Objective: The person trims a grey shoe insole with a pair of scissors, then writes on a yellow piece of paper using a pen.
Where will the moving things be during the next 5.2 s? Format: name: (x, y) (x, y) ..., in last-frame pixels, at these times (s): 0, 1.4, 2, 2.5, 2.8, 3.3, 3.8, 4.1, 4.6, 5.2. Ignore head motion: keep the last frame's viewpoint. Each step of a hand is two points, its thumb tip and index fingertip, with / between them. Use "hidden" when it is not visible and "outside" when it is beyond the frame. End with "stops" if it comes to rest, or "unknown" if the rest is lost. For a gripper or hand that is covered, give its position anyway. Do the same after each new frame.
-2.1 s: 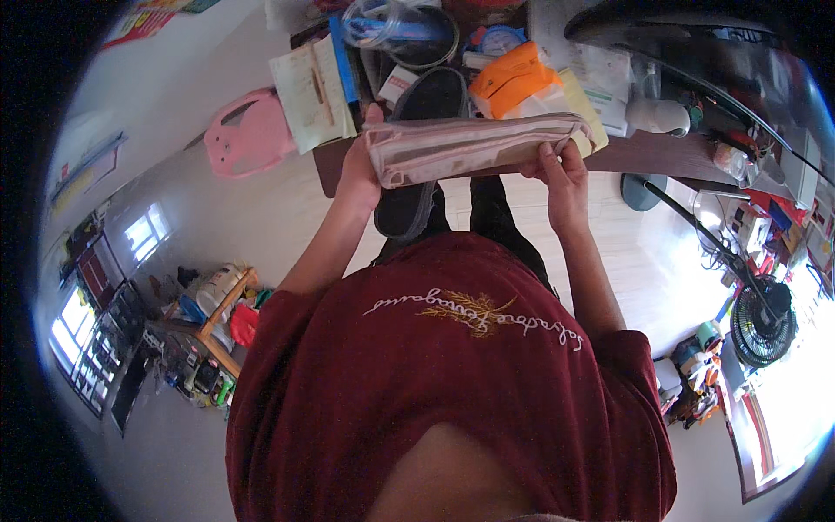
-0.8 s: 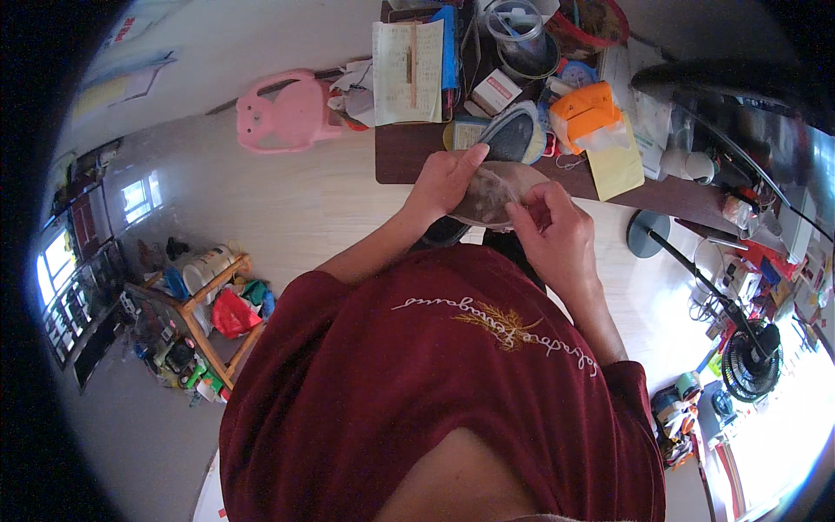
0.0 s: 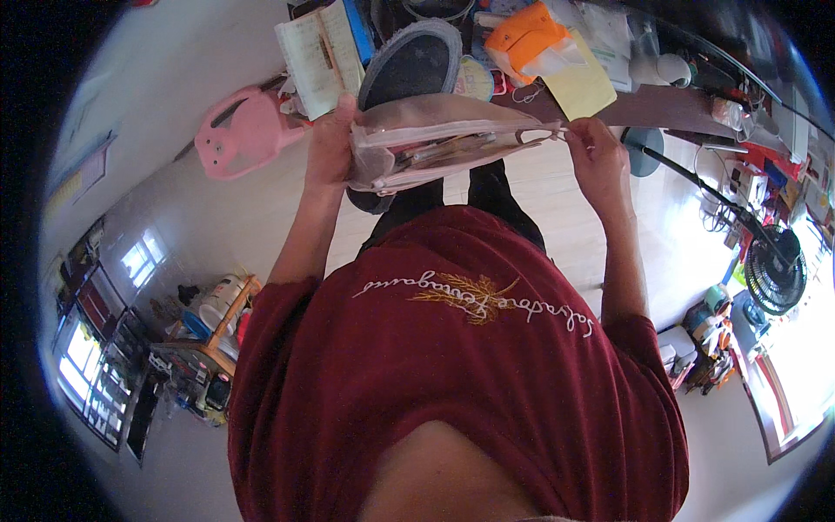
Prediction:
pink mesh pencil case: (450, 141) (461, 162) (463, 153) (463, 153) (460, 150) (464, 146) (438, 154) (433, 160) (438, 155) (441, 159)
grey shoe insole: (404, 81) (462, 89) (463, 83) (466, 85) (463, 85) (463, 76) (434, 79) (426, 84) (433, 82) (440, 82)
red pen: hidden (478, 156) (484, 153) (480, 159) (473, 158) (497, 169) (616, 144) (563, 138) (564, 139) (584, 130)
left hand: (336, 93)/(363, 115) (377, 85)/(412, 103) (388, 80)/(425, 99) (391, 79)/(424, 98) (389, 77)/(420, 99) (377, 74)/(393, 102) (359, 83)/(393, 105) (357, 90)/(385, 102) (363, 89)/(387, 105) (369, 88)/(392, 103)
right hand: (570, 134)/(576, 129) (508, 168)/(506, 147) (516, 161)/(512, 143) (508, 168)/(505, 152) (507, 167)/(502, 150) (509, 175)/(509, 160) (630, 125)/(615, 117) (567, 117)/(561, 120) (563, 118)/(561, 119) (599, 127)/(590, 110)

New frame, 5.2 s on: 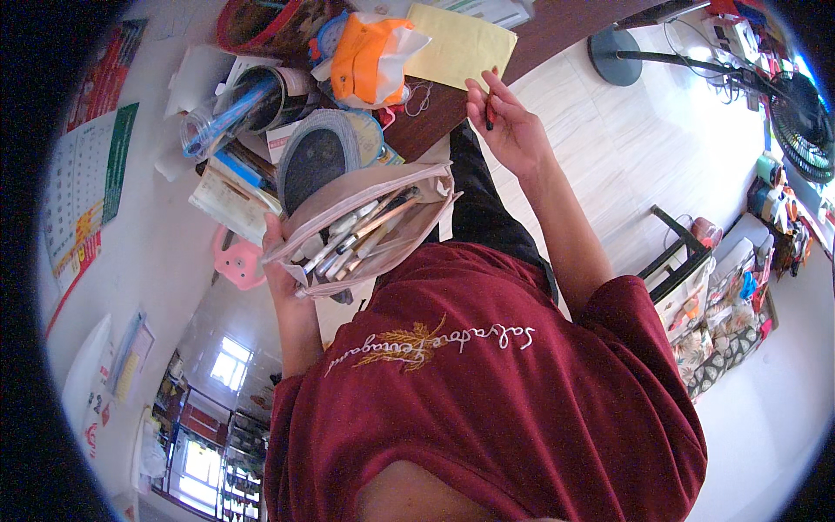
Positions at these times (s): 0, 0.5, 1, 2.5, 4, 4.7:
pink mesh pencil case: (363, 228) (365, 226) (374, 228) (395, 225) (398, 219) (402, 213)
grey shoe insole: (318, 164) (323, 159) (334, 163) (358, 151) (362, 142) (366, 138)
red pen: (491, 102) (496, 94) (489, 93) (513, 98) (509, 70) (514, 72)
left hand: (264, 219)/(293, 211) (265, 215)/(293, 205) (278, 209)/(303, 195) (297, 195)/(324, 183) (297, 188)/(321, 188) (300, 185)/(317, 191)
right hand: (502, 90)/(487, 74) (471, 133)/(483, 72) (458, 161)/(461, 85) (567, 87)/(516, 83) (532, 60)/(498, 67) (546, 60)/(503, 66)

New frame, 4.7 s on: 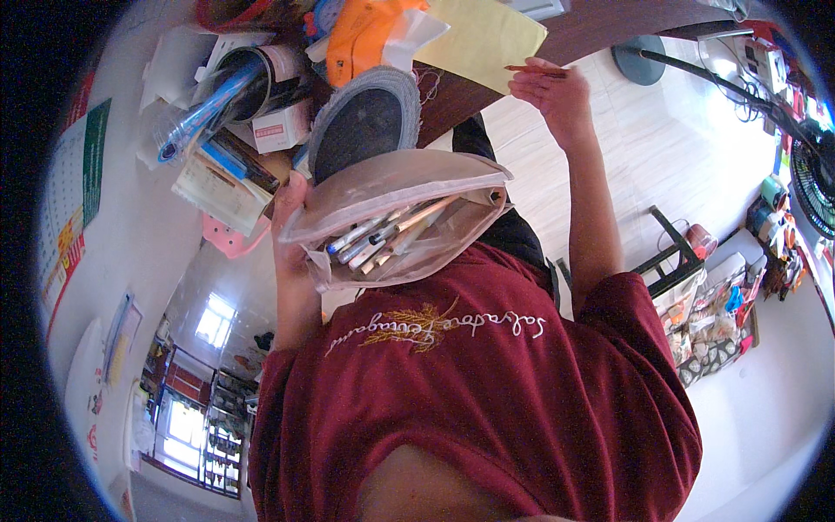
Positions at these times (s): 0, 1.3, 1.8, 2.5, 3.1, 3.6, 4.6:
pink mesh pencil case: (398, 217) (403, 227) (399, 225) (397, 234) (387, 236) (373, 259) (369, 272)
grey shoe insole: (364, 130) (370, 141) (366, 137) (365, 144) (350, 150) (339, 173) (333, 192)
red pen: (538, 70) (522, 84) (550, 78) (537, 74) (550, 70) (546, 74) (514, 95)
left hand: (289, 182)/(308, 187) (301, 184)/(315, 204) (294, 178)/(312, 193) (295, 192)/(305, 207) (278, 200)/(308, 201) (263, 227)/(285, 229) (269, 245)/(284, 221)
right hand: (576, 64)/(526, 60) (499, 64)/(503, 59) (526, 58)/(524, 61) (508, 64)/(513, 73) (548, 50)/(524, 63) (519, 78)/(498, 76) (529, 96)/(510, 65)

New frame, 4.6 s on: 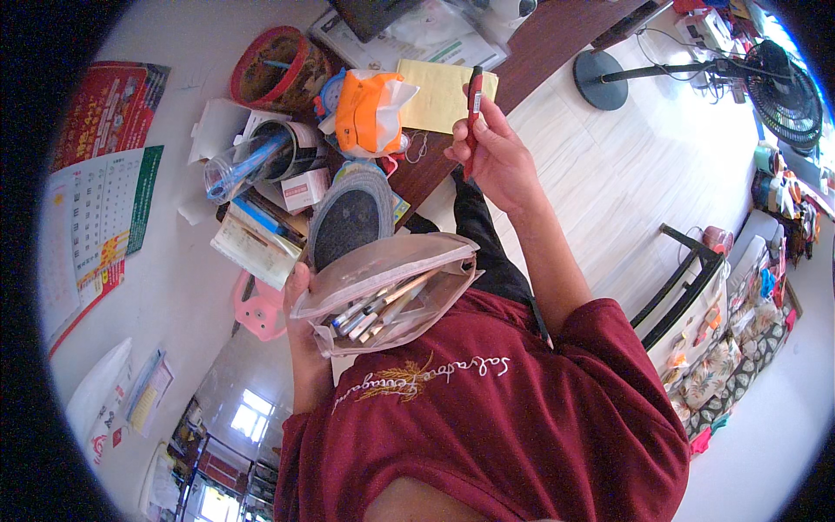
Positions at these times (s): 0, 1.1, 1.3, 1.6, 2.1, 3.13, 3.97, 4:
pink mesh pencil case: (386, 292) (388, 287) (390, 287) (394, 289) (397, 289) (399, 282) stops
grey shoe insole: (350, 224) (352, 215) (354, 216) (358, 215) (361, 217) (368, 208) (367, 222) (366, 223)
red pen: (472, 123) (484, 130) (484, 132) (482, 142) (518, 125) (545, 131) (440, 86) (427, 85)
left hand: (298, 264)/(310, 254) (297, 259)/(320, 249) (299, 260)/(326, 245) (304, 259)/(329, 246) (306, 257)/(327, 254) (312, 249)/(335, 246) (324, 253)/(344, 283) (323, 255)/(344, 284)
right hand: (482, 119)/(464, 102) (525, 84)/(489, 129) (525, 83)/(493, 130) (510, 92)/(495, 129) (561, 96)/(544, 104) (611, 81)/(594, 98) (459, 45)/(433, 38) (441, 45)/(413, 42)

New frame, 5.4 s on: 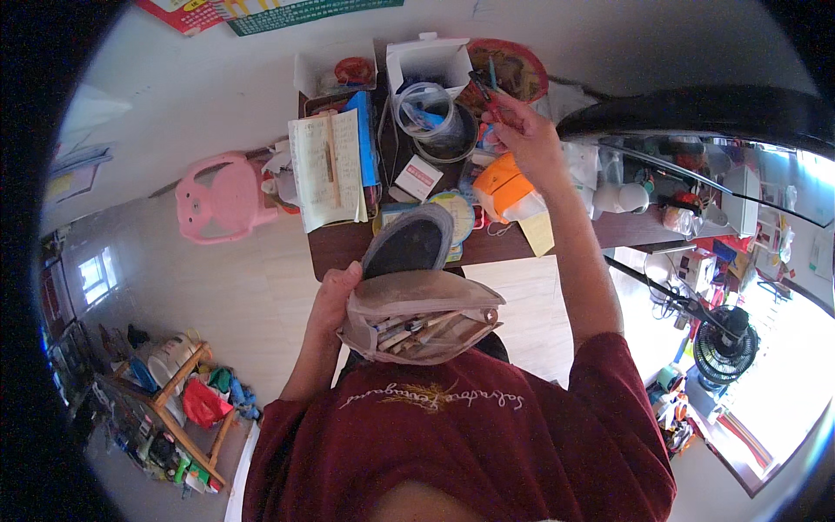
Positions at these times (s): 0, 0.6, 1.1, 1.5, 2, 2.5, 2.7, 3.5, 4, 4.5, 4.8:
pink mesh pencil case: (420, 317) (414, 309) (413, 306) (406, 299) (403, 291) (408, 284) (407, 283) (415, 286) (421, 295) (427, 292) (431, 290)
grey shoe insole: (407, 251) (400, 244) (397, 242) (391, 235) (387, 227) (395, 222) (395, 220) (404, 222) (410, 230) (420, 227) (423, 227)
red pen: (488, 100) (514, 110) (447, 107) hidden hidden hidden hidden hidden hidden hidden hidden
clear plastic cylinder container with blue label: (427, 114) (427, 114) (427, 114) (417, 117) (436, 118) (449, 132) (456, 136) (438, 127) stops
left hand: (353, 263)/(365, 292) (347, 255)/(360, 285) (346, 253)/(361, 282) (339, 246)/(359, 275) (334, 239)/(351, 268) (339, 228)/(361, 253) (342, 226)/(362, 254) (349, 228)/(359, 255) (357, 237)/(365, 263) (361, 232)/(366, 260) (372, 229)/(377, 257)
right hand: (495, 120)/(493, 103) (546, 132)/(536, 113) (449, 114)/(454, 93) (418, 123)/(414, 109) (447, 121)/(443, 101) (461, 148)/(462, 123) (466, 155)/(468, 128) (486, 132)/(488, 103) (500, 94)/(496, 89) (551, 93)/(540, 92) (559, 114)/(540, 112)

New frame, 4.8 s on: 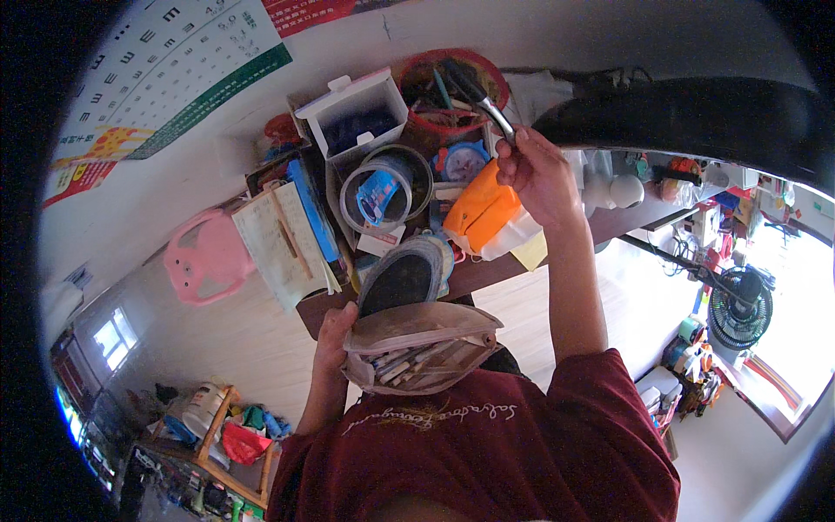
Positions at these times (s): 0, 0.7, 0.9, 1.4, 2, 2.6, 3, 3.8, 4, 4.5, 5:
pink mesh pencil case: (420, 347) (420, 347) (420, 344) (421, 345) (428, 367) (418, 374) (449, 373) (588, 409) (587, 396) (590, 390) (612, 428)
grey shoe insole: (399, 283) (399, 283) (400, 279) (399, 281) (410, 299) (413, 311) (458, 316) (609, 365) (601, 351) (597, 357) (609, 374)
black marker: hidden hidden hidden hidden (508, 153) (587, 321) (556, 362) (614, 424) (605, 433) (593, 435) (595, 451)
left hand: (348, 299)/(360, 324) (350, 300)/(361, 329) (347, 297)/(357, 325) (350, 300)/(353, 327) (350, 315)/(361, 344) (349, 316)/(352, 339) (389, 333)/(420, 333) (600, 360)/(588, 369) (594, 337)/(585, 343) (605, 336)/(594, 338) (614, 372)/(615, 369)
right hand: (524, 132)/(502, 133) (459, 100)/(463, 92) (427, 102)/(429, 94) (431, 90)/(425, 78) (559, 143)/(534, 136) (621, 307)/(608, 288) (580, 341)/(560, 333) (611, 420)/(607, 418) (608, 425)/(603, 422) (590, 431)/(597, 431) (595, 448)/(599, 449)

